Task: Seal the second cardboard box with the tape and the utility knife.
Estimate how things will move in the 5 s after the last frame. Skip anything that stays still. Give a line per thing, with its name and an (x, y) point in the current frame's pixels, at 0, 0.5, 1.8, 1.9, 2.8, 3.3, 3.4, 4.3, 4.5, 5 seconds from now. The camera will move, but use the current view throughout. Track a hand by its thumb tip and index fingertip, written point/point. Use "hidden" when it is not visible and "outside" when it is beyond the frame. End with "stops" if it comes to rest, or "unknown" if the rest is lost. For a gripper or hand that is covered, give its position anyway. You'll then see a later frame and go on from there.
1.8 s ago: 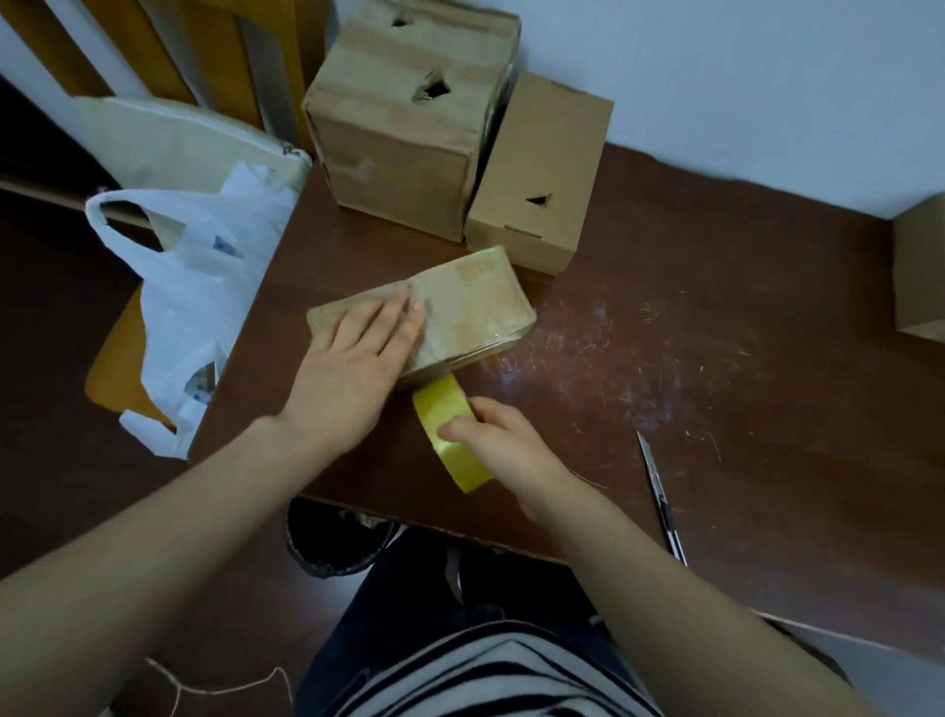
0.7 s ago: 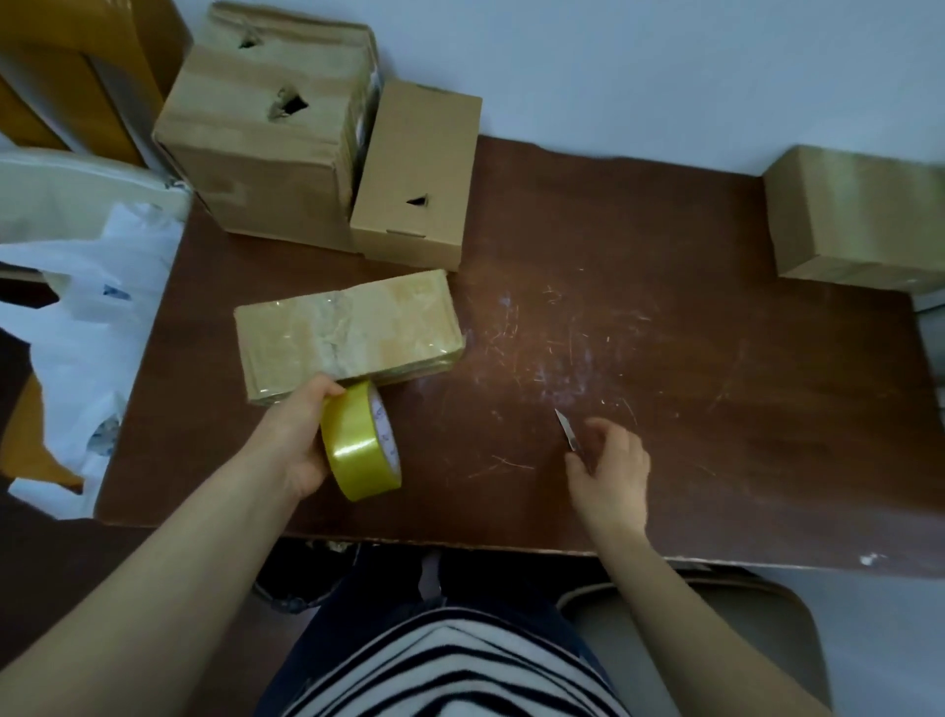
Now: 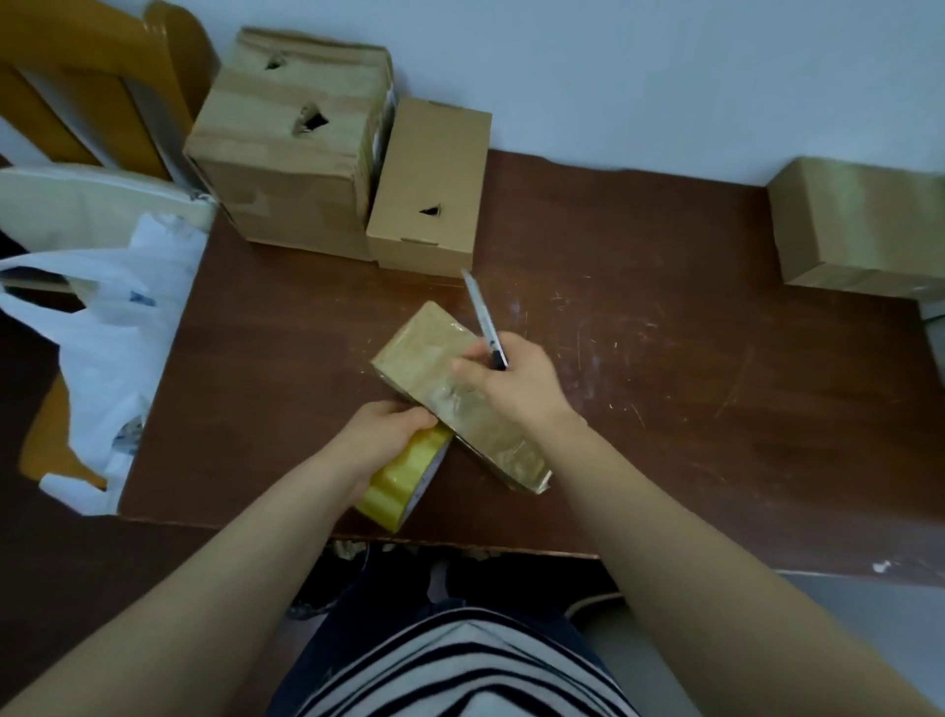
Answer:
small taped cardboard box: (461, 396) (471, 388) (472, 374) stops
yellow roll of packing tape: (403, 479) (378, 508) (367, 512) (361, 511) (368, 510) (329, 539) (332, 531) (341, 514) (349, 504) (418, 448)
silver utility knife: (493, 343) (484, 343) (434, 428) (447, 436) (453, 470) stops
left hand: (439, 412)/(435, 418) (410, 454)/(409, 439) (404, 436)/(404, 449) (400, 436)/(400, 450) (410, 434)/(408, 447) (375, 463)/(373, 482) (377, 453)/(375, 472) (387, 436)/(382, 454) (392, 425)/(390, 441) (422, 369)/(430, 376)
right hand: (453, 360)/(465, 357) (449, 364)/(466, 366) (465, 451)/(454, 452) (472, 467)/(458, 460) (456, 400)/(436, 366) (419, 395)/(431, 335) (422, 396)/(436, 336) (449, 413)/(435, 336) (462, 415)/(424, 334) (374, 502)/(418, 409)

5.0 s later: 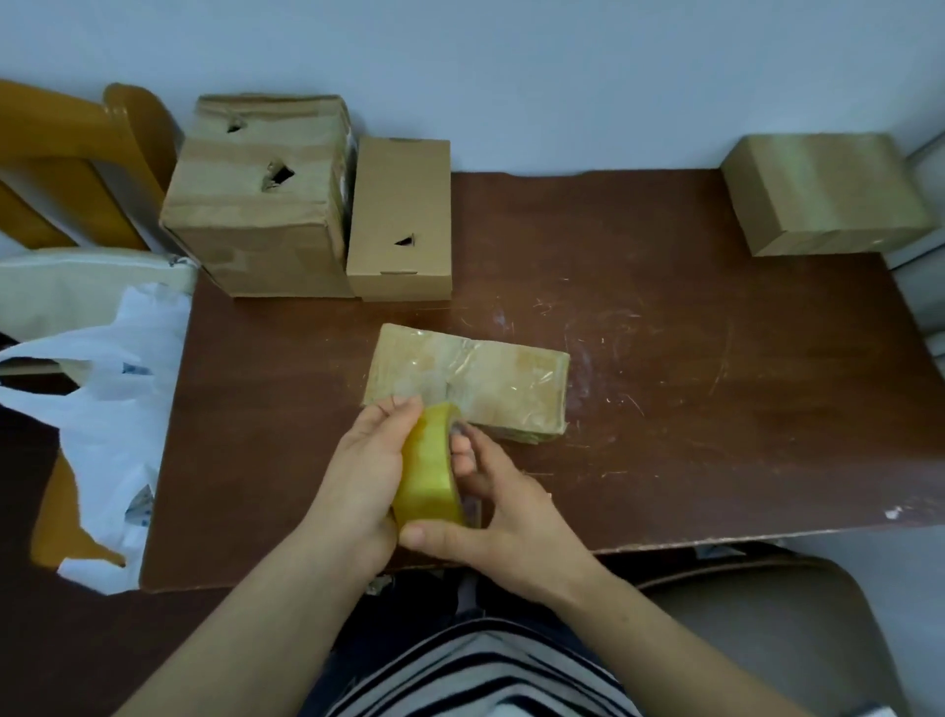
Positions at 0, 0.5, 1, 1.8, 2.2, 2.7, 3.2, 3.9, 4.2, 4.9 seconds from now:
small taped cardboard box: (468, 383) (468, 383) (468, 383) (468, 383) (468, 383) (468, 383) (464, 390) (461, 404) (459, 410) (463, 377)
yellow roll of packing tape: (431, 473) (516, 458) (529, 523) (512, 533) (519, 525) (524, 527) (532, 520) (566, 383) (560, 374) (587, 485)
left hand: (423, 396)/(432, 402) (518, 366)/(505, 373) (557, 314)/(545, 322) (546, 325)/(524, 339) (529, 330)/(502, 330) (576, 357)/(544, 372) (486, 480)/(524, 347) (538, 317)/(534, 338) (546, 281)/(568, 334) (511, 420)/(515, 312)
right hand: (397, 532)/(425, 435) (488, 468)/(498, 477) (535, 499)/(526, 534) (511, 500)/(510, 539) (514, 492)/(500, 517) (519, 492)/(504, 515) (525, 485)/(512, 513) (566, 351)/(553, 379) (561, 334)/(552, 368) (565, 428)/(562, 467)

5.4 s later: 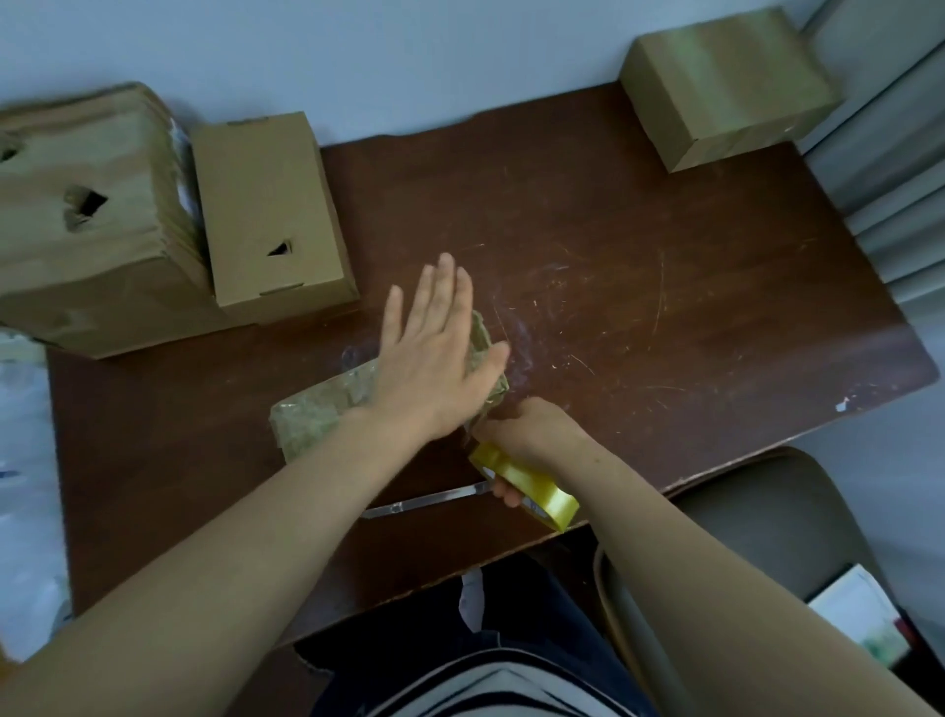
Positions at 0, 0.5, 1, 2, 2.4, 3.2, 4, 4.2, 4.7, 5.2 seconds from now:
small taped cardboard box: (391, 392) (390, 406) (404, 432) (391, 388) (390, 392) (388, 393) (396, 392) (402, 389) (393, 398) (398, 398)
yellow roll of packing tape: (524, 486) (527, 487) (534, 494) (538, 485) (530, 470) (527, 467) (519, 434) (547, 509) (538, 481) (537, 478)
left hand: (507, 347)/(461, 263) (518, 358)/(488, 289) (448, 444)/(424, 334) (452, 428)/(433, 298) (513, 324)/(466, 262) (431, 461)/(408, 318) (461, 417)/(408, 302) (458, 420)/(410, 300) (545, 312)/(487, 251) (548, 329)/(507, 266)
right hand: (474, 428)/(497, 451) (482, 428)/(493, 454) (502, 461)/(513, 496) (487, 427)/(514, 443) (482, 413)/(499, 434) (493, 452)/(503, 464) (489, 370)/(495, 435) (507, 440)/(516, 490) (493, 421)/(504, 438) (497, 422)/(510, 443)

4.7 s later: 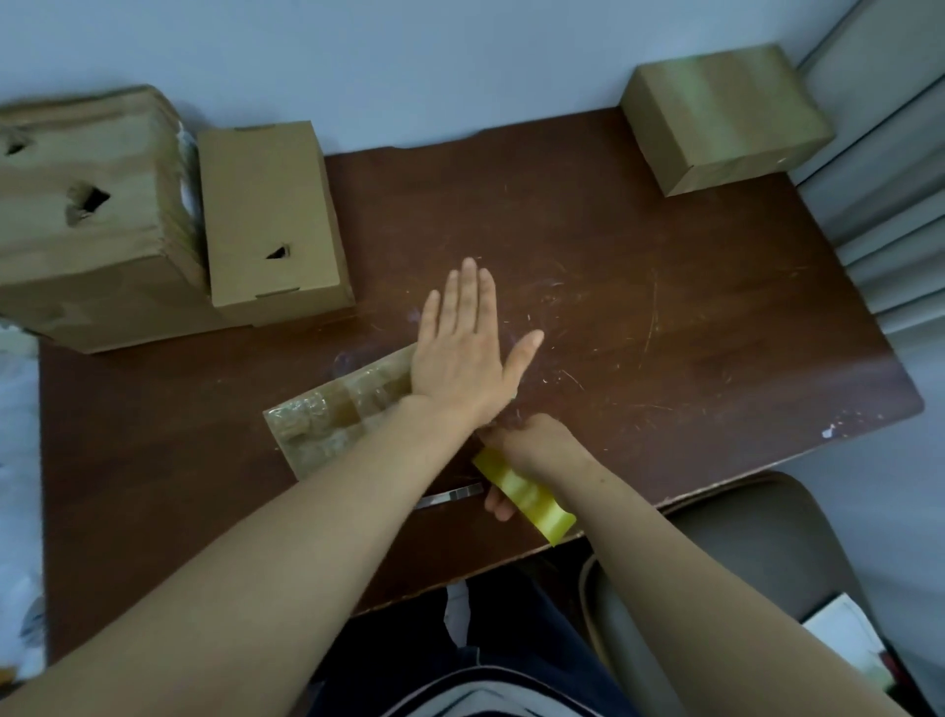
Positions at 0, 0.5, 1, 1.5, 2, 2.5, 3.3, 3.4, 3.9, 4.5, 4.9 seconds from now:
small taped cardboard box: (384, 404) (390, 403) (406, 412) (387, 416) (399, 392) (394, 399) (385, 355) (396, 356) (372, 336) stops
yellow roll of packing tape: (524, 494) (524, 490) (531, 489) (488, 378) (549, 482) (529, 457) (464, 459) (462, 458) (429, 434) (429, 447) (430, 449)
silver utility knife: (436, 498) (436, 498) (436, 498) (436, 498) (436, 498) (436, 498) (414, 509) (412, 510) (402, 516) (621, 463) (463, 347)
left hand: (538, 326)/(484, 263) (540, 343)/(503, 279) (460, 441)/(410, 324) (457, 448)/(417, 301) (454, 436)/(413, 309) (450, 420)/(487, 341) (483, 410)/(487, 429) (489, 405)/(484, 412) (455, 362)/(437, 377) (444, 380)/(431, 393) (443, 372)/(441, 392)
right hand: (482, 431)/(493, 449) (487, 433)/(498, 455) (492, 447)/(500, 473) (452, 333)/(450, 373) (505, 421)/(519, 455) (491, 405)/(498, 439) (476, 424)/(474, 414) (512, 431)/(494, 418) (442, 501)/(455, 444) (622, 481)/(614, 480) (439, 379)/(428, 317)

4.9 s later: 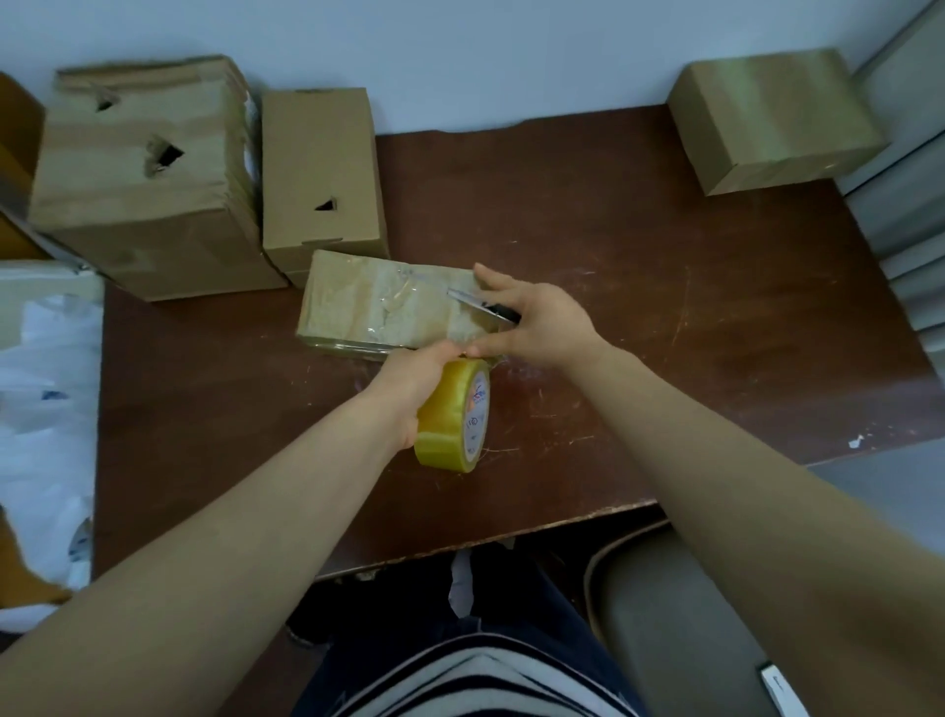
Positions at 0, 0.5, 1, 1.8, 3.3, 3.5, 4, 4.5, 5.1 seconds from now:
yellow roll of packing tape: (453, 415) (458, 473) (472, 452) (465, 463) (433, 495) (426, 508) (433, 485) (499, 454) (506, 419)
silver utility knife: (496, 310) (476, 327) (477, 272) (511, 372) (618, 394) stops
left hand: (472, 342)/(468, 364) (470, 399)/(470, 398) (471, 378)/(477, 388) (468, 388)/(472, 398) (454, 417)/(457, 429) (446, 432)/(446, 444) (444, 401)/(447, 416) (513, 408)/(506, 371) (502, 373)/(499, 370)
right hand: (467, 349)/(461, 290) (463, 353)/(455, 303) (489, 270)/(475, 280) (523, 349)/(522, 362) (458, 353)/(443, 307) (457, 355)/(443, 307) (483, 330)/(481, 339) (521, 359)/(519, 388) (515, 364)/(517, 381)

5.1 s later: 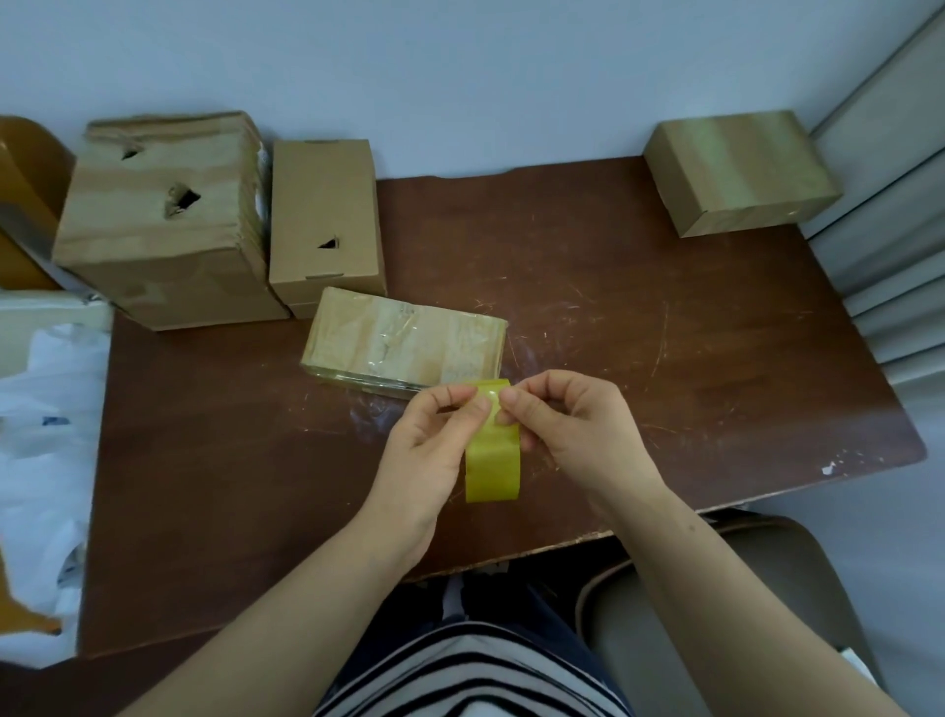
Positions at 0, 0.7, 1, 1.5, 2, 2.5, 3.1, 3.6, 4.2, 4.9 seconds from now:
small taped cardboard box: (405, 343) (405, 343) (405, 343) (405, 343) (405, 343) (405, 343) (410, 346) (432, 350) (670, 220) (777, 244)
yellow roll of packing tape: (492, 442) (483, 439) (483, 434) (502, 443) (563, 410) (644, 354) (652, 325) stops
left hand: (488, 399)/(486, 397) (473, 400)/(480, 412) (470, 398)/(481, 408) (476, 395)/(502, 405) (555, 376)/(554, 384) (586, 349)/(594, 289) (390, 321)/(374, 290) (329, 272)/(329, 269) (636, 173)/(598, 178) (753, 241)/(721, 245)
right hand: (501, 391)/(502, 406) (492, 408)/(498, 339) (484, 412)/(479, 390) (493, 390)/(499, 386) (563, 371)/(564, 373) (620, 396)/(624, 384) (505, 324)/(525, 266) (476, 389)/(468, 302) (758, 218)/(711, 228) (851, 216)/(830, 222)

